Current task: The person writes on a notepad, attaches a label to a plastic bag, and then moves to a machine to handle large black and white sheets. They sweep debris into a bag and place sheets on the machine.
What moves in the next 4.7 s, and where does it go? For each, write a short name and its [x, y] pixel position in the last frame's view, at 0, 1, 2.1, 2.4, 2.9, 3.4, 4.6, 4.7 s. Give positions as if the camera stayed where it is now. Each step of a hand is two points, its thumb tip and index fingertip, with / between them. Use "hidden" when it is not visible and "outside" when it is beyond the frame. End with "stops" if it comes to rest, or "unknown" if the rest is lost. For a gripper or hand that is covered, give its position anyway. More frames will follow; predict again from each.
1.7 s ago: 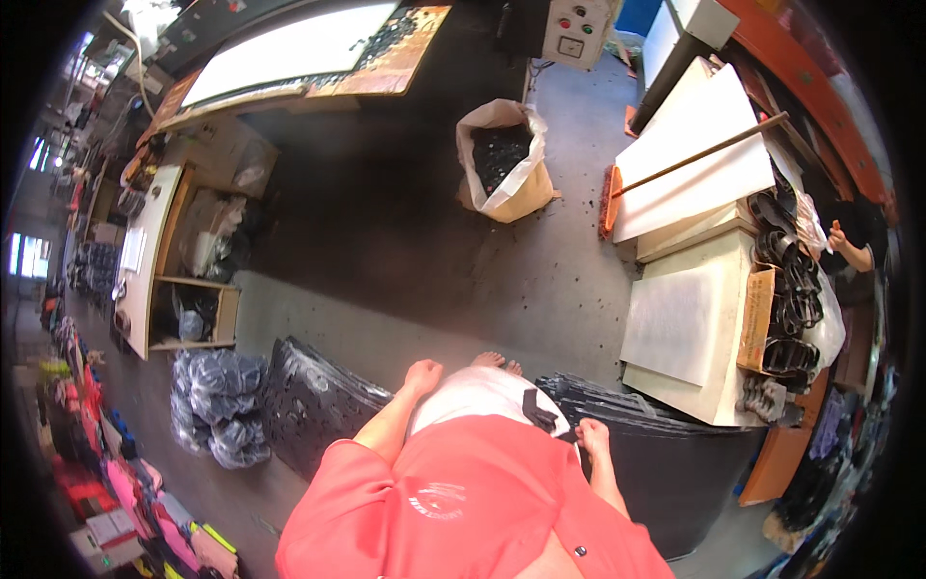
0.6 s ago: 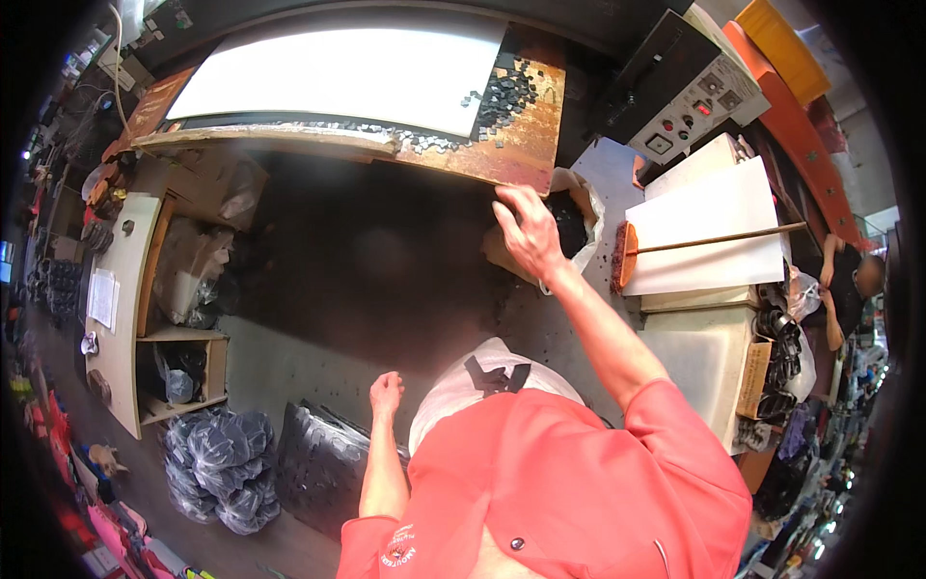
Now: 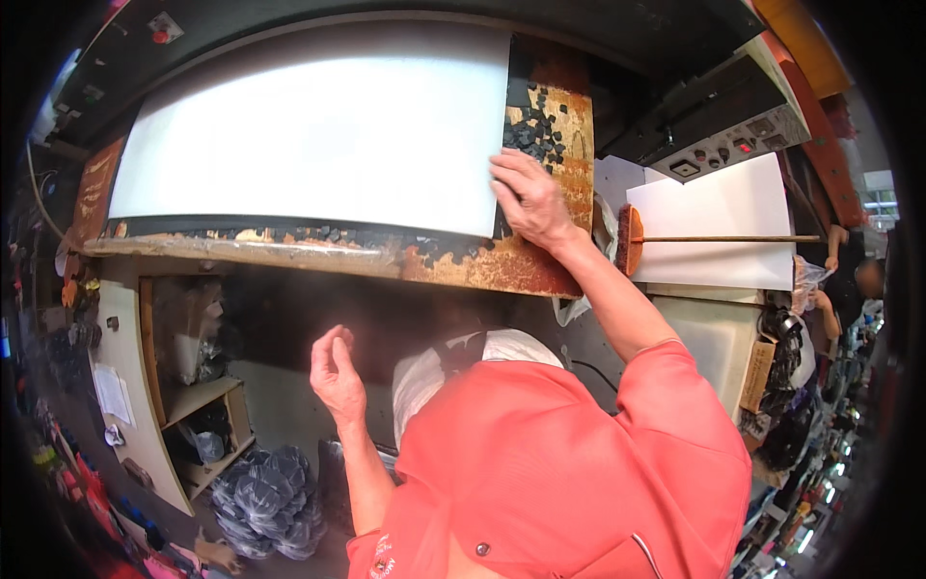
pile of small black scraps: [532, 135] [519, 193] [514, 190] hidden hidden hidden hidden hidden
left hand: [340, 341]/[342, 330] [468, 299]/[465, 258] [543, 236]/[509, 198] [562, 228]/[548, 186] [617, 260]/[616, 216] [590, 274]/[585, 236] [254, 238]/[279, 228] [248, 240]/[271, 228]
right hand: [499, 182]/[494, 168] [519, 162]/[517, 146] [508, 197]/[497, 180] [545, 195]/[534, 186] [627, 192]/[621, 186] [590, 209]/[585, 199] [491, 215]/[496, 203] [479, 212]/[484, 196]

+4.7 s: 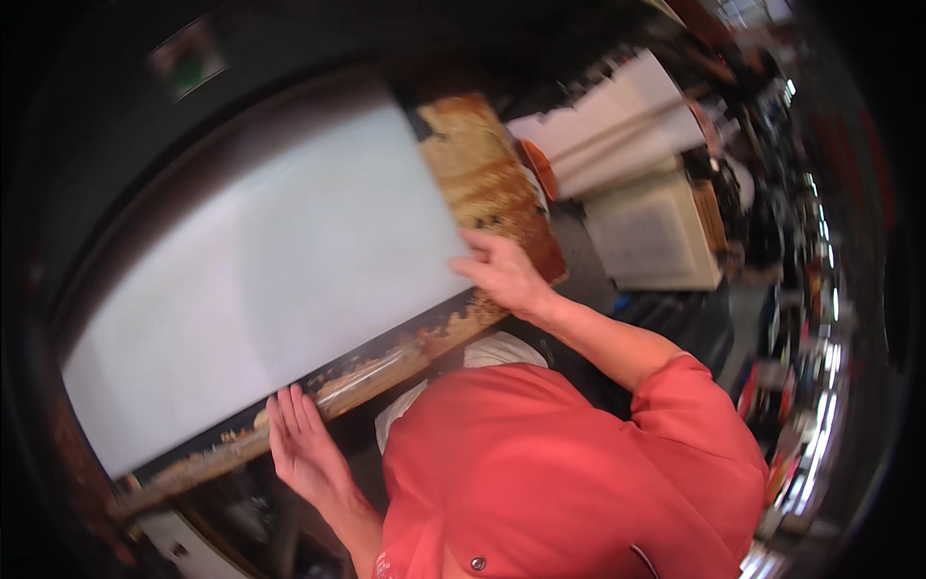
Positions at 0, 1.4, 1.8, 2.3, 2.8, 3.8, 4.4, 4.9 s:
orange broom with wooden handle: [615, 130] [615, 130] [615, 130] [635, 153] [538, 148] [565, 220] [591, 280] [580, 317]
left hand: [269, 423]/[272, 394] [767, 156]/[768, 130] [727, 94]/[722, 80] [620, 142]/[617, 134] [580, 261]/[571, 260] [562, 254]/[553, 254] [542, 297]/[535, 297] [555, 316]/[546, 315]
right hand: [457, 267]/[444, 244] [631, 219]/[627, 217] [654, 120]/[652, 107] [666, 150]/[667, 150] [581, 154]/[575, 148] [615, 262]/[612, 251] [631, 338]/[630, 328] [614, 376]/[614, 367]

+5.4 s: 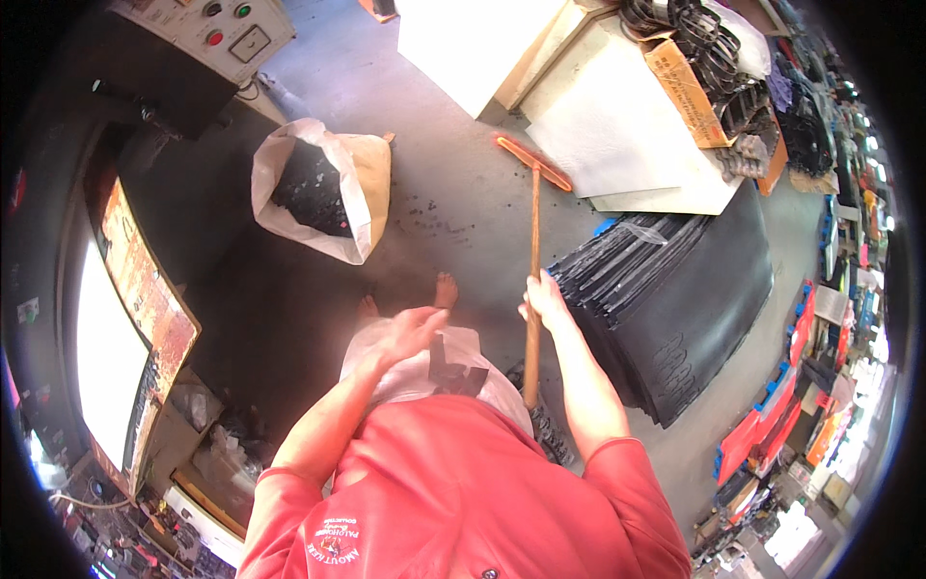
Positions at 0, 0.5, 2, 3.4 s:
orange broom with wooden handle: [535, 261] [419, 291] [279, 366] [343, 428]
left hand: [443, 315]/[443, 319] [352, 374]/[365, 381] [183, 449]/[200, 435] [343, 410]/[346, 410]
right hand: [527, 279]/[530, 271] [405, 298]/[423, 295] [257, 369]/[273, 373] [332, 464]/[339, 458]

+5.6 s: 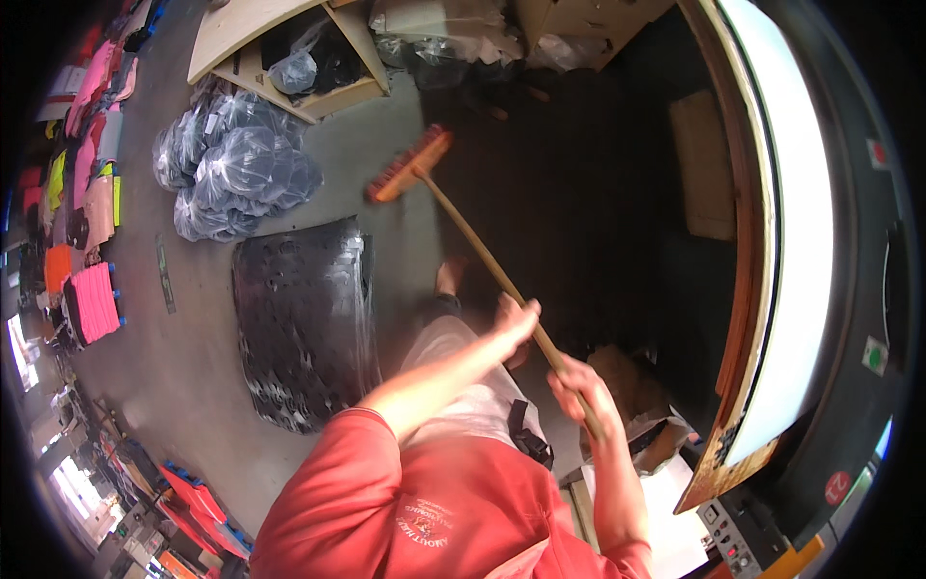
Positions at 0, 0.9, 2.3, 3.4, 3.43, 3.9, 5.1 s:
orange broom with wooden handle: [495, 271] [589, 234] [570, 393] [548, 415] [548, 416] [552, 444] [680, 407]
left hand: [541, 312]/[518, 305] [607, 327]/[583, 299] [486, 295]/[481, 300] [483, 312]/[477, 316] [487, 314]/[480, 318] [546, 312]/[538, 312] [649, 411]/[672, 400]
right hand: [567, 381]/[553, 373] [597, 384]/[595, 364] [528, 463]/[508, 474] [503, 471]/[484, 479] [499, 480]/[481, 489] [525, 502]/[505, 511] [666, 431]/[668, 427]

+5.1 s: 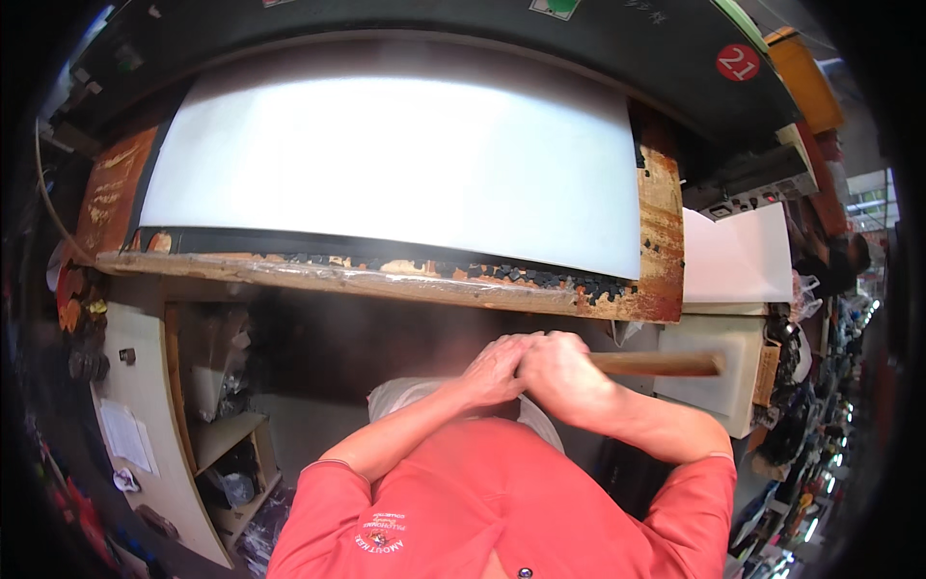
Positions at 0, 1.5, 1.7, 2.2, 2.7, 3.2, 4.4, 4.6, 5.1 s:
orange broom with wooden handle: [528, 365] [184, 318] [166, 356] [126, 342] [126, 342] [126, 342] hidden hidden hidden
large white plastic cutting board: [398, 159] [398, 159] [398, 159] [392, 169] [391, 193] [404, 234] [423, 245] [422, 252] [448, 321]
left hand: [532, 375]/[537, 337] [199, 309]/[201, 313] [174, 340]/[181, 354] [169, 226]/[158, 221] [156, 200]/[150, 213] [135, 284]/[135, 294] [156, 200]/[156, 227] [157, 203]/[160, 226] [207, 167]/[202, 193]
right hand: [549, 378]/[549, 371] [646, 228]/[667, 237] [649, 227]/[670, 238] [645, 237]/[656, 247] [641, 251]/[650, 255] [670, 290]/[681, 300] [659, 222]/[656, 248] [675, 276]/[669, 308] [665, 460]/[643, 480]

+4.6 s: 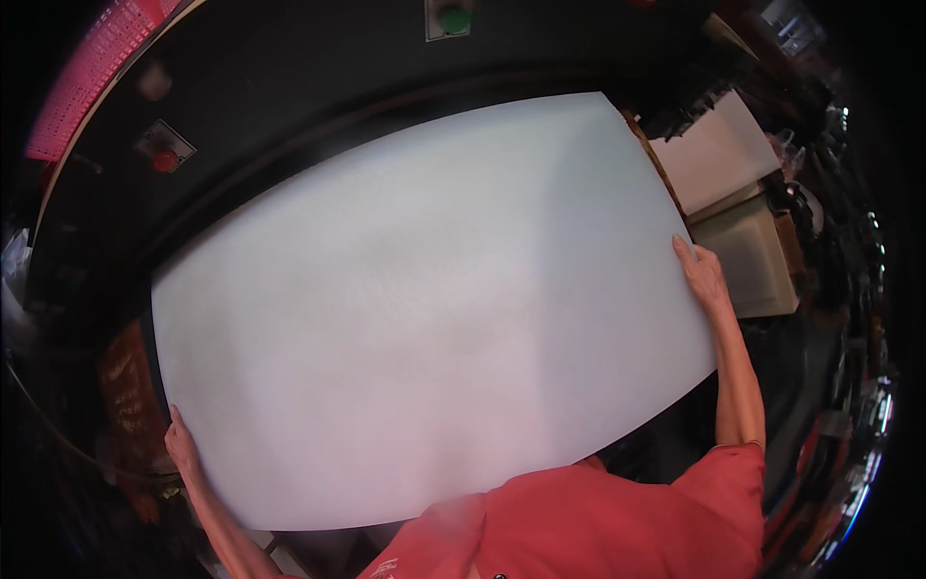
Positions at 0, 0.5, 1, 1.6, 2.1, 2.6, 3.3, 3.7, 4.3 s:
large white plastic cutting board: [427, 311] [497, 377] [599, 418] [599, 429] [570, 414] [596, 399] [610, 371] [659, 357] [687, 356]
left hand: [172, 404]/[185, 417] [196, 362]/[205, 379] [501, 245]/[434, 263] [701, 293]/[688, 266] [674, 302]/[664, 288] [686, 310]/[678, 301] [669, 296]/[664, 296] [701, 297]/[705, 281] [722, 283]/[713, 276]
right hand: [674, 237]/[680, 264] [731, 400]/[719, 422] [691, 518]/[674, 531] outside outside [577, 565]/[551, 577] [637, 501]/[615, 512] [704, 463]/[684, 469] [745, 448]/[740, 445]

